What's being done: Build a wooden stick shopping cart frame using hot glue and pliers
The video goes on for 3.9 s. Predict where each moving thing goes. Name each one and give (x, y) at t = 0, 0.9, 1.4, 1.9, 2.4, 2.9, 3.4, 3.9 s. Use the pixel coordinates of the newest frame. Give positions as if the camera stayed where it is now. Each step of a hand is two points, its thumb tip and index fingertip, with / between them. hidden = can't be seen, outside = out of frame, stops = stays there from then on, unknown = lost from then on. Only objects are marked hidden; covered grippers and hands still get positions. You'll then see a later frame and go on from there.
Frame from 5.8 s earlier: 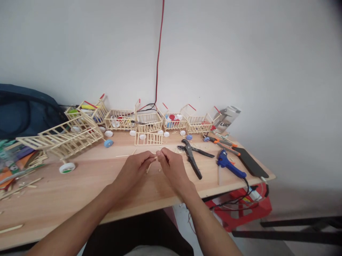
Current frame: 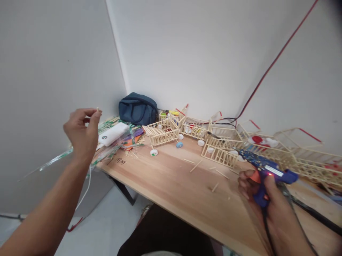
blue hot glue gun: hidden (262, 177) (260, 179) (258, 179) stops
short wooden stick: (98, 110) (213, 153) (217, 156) stops
left hand: (100, 114)/(101, 113) (217, 159)/(212, 156) (214, 157)/(215, 158) (213, 157)/(216, 158) (213, 157)/(216, 157) (215, 159)/(217, 160) (215, 157)/(215, 158) (215, 157)/(214, 157)

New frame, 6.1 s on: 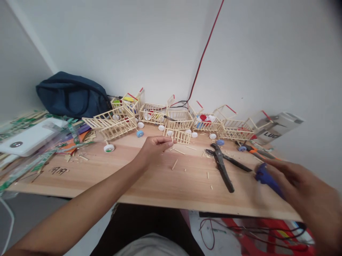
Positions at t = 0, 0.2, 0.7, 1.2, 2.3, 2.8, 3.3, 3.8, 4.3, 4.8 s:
ladder-like wooden stick cart frame: (175, 137) (175, 137) (175, 137) (174, 136) (185, 134) (186, 133) (188, 132) (191, 133) stops
short wooden stick: (173, 141) (176, 144) (163, 130) (165, 133) (171, 135) (172, 136) stops
left hand: (175, 143)/(175, 143) (177, 146)/(176, 146) (165, 134)/(165, 132) (170, 134)/(165, 132) (175, 138)/(171, 139) (177, 139)/(172, 139) (178, 139)/(172, 140) stops

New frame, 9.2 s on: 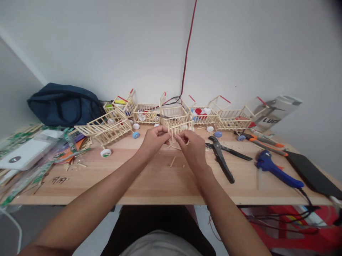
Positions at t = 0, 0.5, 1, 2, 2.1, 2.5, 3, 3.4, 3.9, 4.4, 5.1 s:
ladder-like wooden stick cart frame: (181, 131) (180, 132) (176, 136) (176, 136) (176, 136) (177, 136) (177, 136) (178, 138) (178, 139) (181, 140) (182, 141)
left hand: (174, 135)/(171, 136) (172, 137)/(170, 138) (170, 140)/(170, 140) (173, 141)/(168, 144) (173, 140)/(168, 144) (172, 140)/(168, 144) (172, 140)/(167, 145) (173, 140)/(168, 145) (172, 139)/(168, 143) (174, 140)/(171, 141) (176, 141)/(173, 141)
right hand: (176, 135)/(179, 142) (174, 136)/(177, 142) (171, 139)/(175, 144) (172, 142)/(174, 145) (172, 142)/(174, 144) (172, 142)/(174, 144) (176, 143)/(175, 145) (193, 134)/(191, 131) (191, 136)/(189, 136) stops

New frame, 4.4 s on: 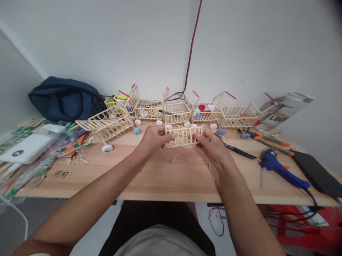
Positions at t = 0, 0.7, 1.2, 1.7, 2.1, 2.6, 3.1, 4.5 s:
ladder-like wooden stick cart frame: (184, 137) (184, 137) (185, 138) (191, 132) (216, 123) (213, 124) (197, 133) (207, 130)
short wooden stick: hidden hidden hidden (173, 136) (150, 116) (149, 137) (97, 154) hidden
left hand: (176, 136)/(173, 137) (178, 138)/(175, 137) (172, 136)/(175, 135) (176, 141)/(174, 141) (154, 123)/(149, 123) (150, 141)/(147, 143) (98, 160)/(96, 159) (127, 152)/(131, 152)
right hand: (195, 133)/(195, 136) (196, 132)/(194, 135) (196, 132)/(195, 135) (204, 131)/(202, 132) (225, 125)/(224, 127) (222, 127)/(221, 127) (209, 132)/(209, 131) (216, 130)/(215, 131)

